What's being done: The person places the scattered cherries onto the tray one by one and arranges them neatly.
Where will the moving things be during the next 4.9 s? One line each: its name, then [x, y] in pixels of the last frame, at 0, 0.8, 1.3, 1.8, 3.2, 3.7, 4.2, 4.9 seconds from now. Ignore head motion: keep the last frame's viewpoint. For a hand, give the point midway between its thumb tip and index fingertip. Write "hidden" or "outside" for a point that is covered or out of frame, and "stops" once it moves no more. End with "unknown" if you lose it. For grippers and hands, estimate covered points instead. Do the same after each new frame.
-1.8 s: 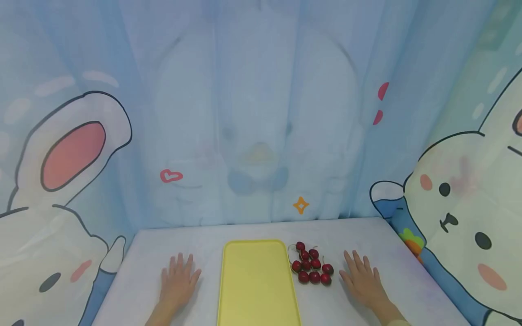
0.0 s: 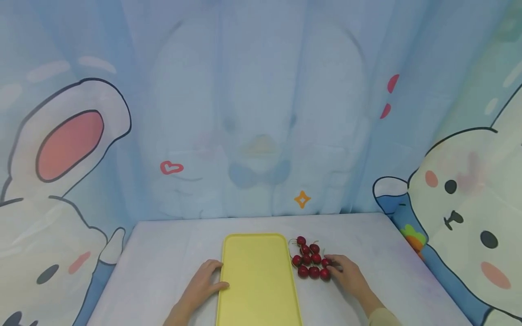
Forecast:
red cherry: [326, 263] [305, 239] [257, 244] [240, 250] stops
right hand: [338, 259] [317, 235] [270, 241] [254, 246] [275, 238] [312, 245] [333, 259] [335, 269]

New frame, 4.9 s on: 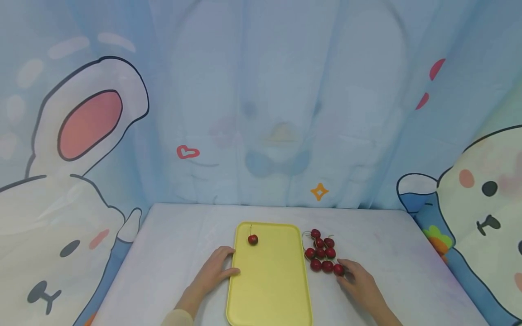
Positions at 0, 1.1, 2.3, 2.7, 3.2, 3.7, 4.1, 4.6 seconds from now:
red cherry: [339, 270] [320, 248] [273, 237] [272, 237] stops
right hand: [349, 267] [330, 244] [285, 235] [284, 233] [286, 234] [307, 240] [329, 249] [340, 262]

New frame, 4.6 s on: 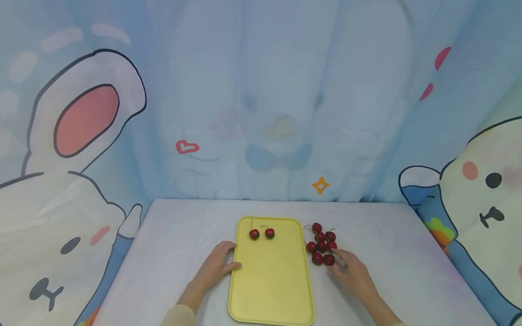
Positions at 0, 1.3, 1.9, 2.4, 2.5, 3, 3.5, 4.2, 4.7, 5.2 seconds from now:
red cherry: [329, 259] [322, 246] [289, 237] [285, 234] stops
right hand: [342, 256] [333, 242] [302, 234] [297, 231] [297, 230] [300, 227] [317, 231] [334, 254] [330, 254] [328, 254]

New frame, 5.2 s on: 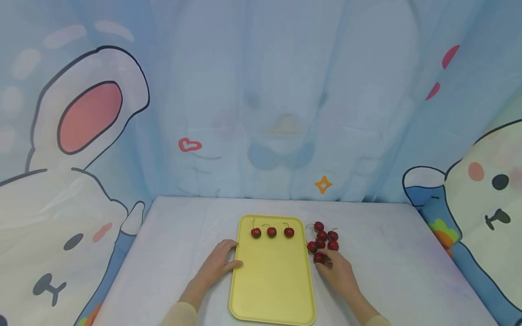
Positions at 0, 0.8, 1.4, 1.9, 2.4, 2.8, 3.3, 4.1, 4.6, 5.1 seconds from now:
red cherry: [319, 258] [279, 247] [259, 250] [255, 249] stops
right hand: [330, 254] [291, 244] [272, 247] [268, 246] [272, 246] [293, 240] [333, 239] [346, 241] [347, 240] [340, 236]

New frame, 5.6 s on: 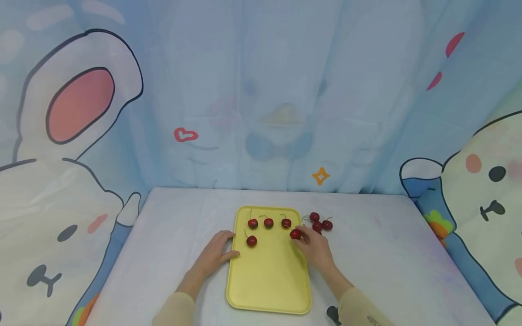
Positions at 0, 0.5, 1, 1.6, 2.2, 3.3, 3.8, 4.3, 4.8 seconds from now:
red cherry: [295, 235] [274, 241] [270, 240] stops
right hand: [308, 232] [287, 237] [284, 237] [284, 237] [306, 232] [344, 225] [340, 221] [340, 221] [343, 224]

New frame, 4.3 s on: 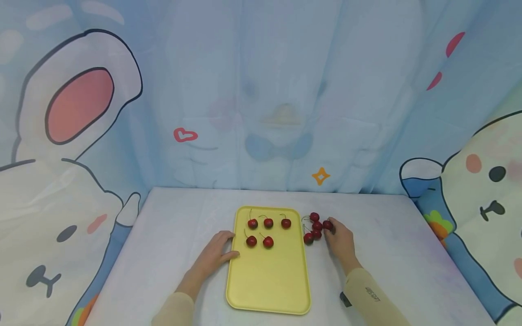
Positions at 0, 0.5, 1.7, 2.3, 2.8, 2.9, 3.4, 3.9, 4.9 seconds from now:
red cherry: [328, 225] [331, 227] [297, 239] [287, 242] stops
right hand: [340, 222] [343, 224] [309, 235] [300, 240] [298, 238] [298, 238] [298, 240] [309, 233] [331, 228]

